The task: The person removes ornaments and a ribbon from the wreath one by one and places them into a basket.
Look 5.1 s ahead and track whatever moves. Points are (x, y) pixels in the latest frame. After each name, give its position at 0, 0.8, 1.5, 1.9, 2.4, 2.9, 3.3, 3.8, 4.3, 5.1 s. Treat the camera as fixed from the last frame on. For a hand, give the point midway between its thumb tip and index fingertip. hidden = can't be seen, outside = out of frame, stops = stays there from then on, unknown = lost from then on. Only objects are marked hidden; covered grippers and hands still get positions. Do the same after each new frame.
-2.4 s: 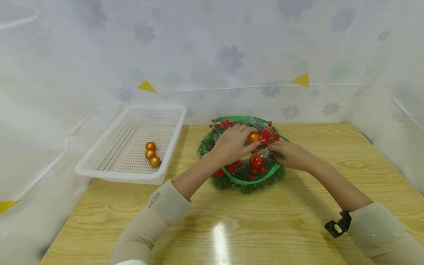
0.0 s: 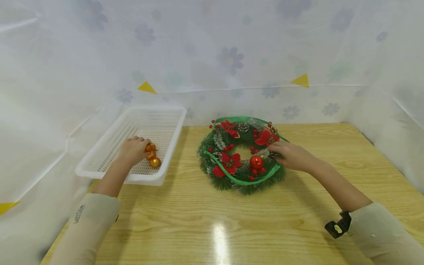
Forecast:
red ball ornament: (256, 162) (256, 162) (256, 162) (256, 162) (256, 162) (258, 162) (258, 161) (260, 156) (258, 150) (218, 134)
left hand: (151, 148) (148, 150) (183, 132) (224, 138) (259, 155) (264, 161) (264, 162) (266, 156) (264, 150) (225, 134)

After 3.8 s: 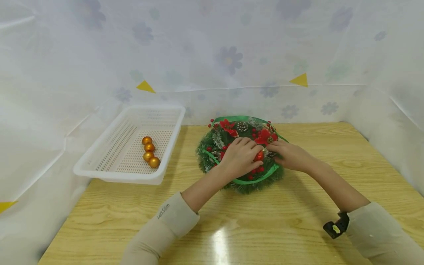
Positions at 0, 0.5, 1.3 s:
red ball ornament: (258, 155) (257, 149) (216, 133)
left hand: (264, 156) (263, 149) (224, 134)

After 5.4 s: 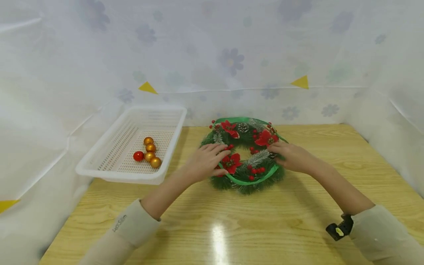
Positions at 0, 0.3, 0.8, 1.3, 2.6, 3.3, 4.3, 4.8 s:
green Christmas wreath with red flowers: (242, 155) (242, 155) (242, 155) (246, 158) (249, 160) (251, 161) (256, 162) (257, 165)
green satin ribbon: (242, 119) (242, 119) (242, 120) (242, 122) (244, 122) (247, 123) (256, 125) (259, 125)
left hand: (230, 162) (233, 172) (237, 174) (252, 181) (246, 167) (237, 172) (250, 184) (241, 140)
right hand: (273, 156) (273, 155) (258, 160) (258, 178) (275, 174) (267, 168) (265, 185) (270, 186)

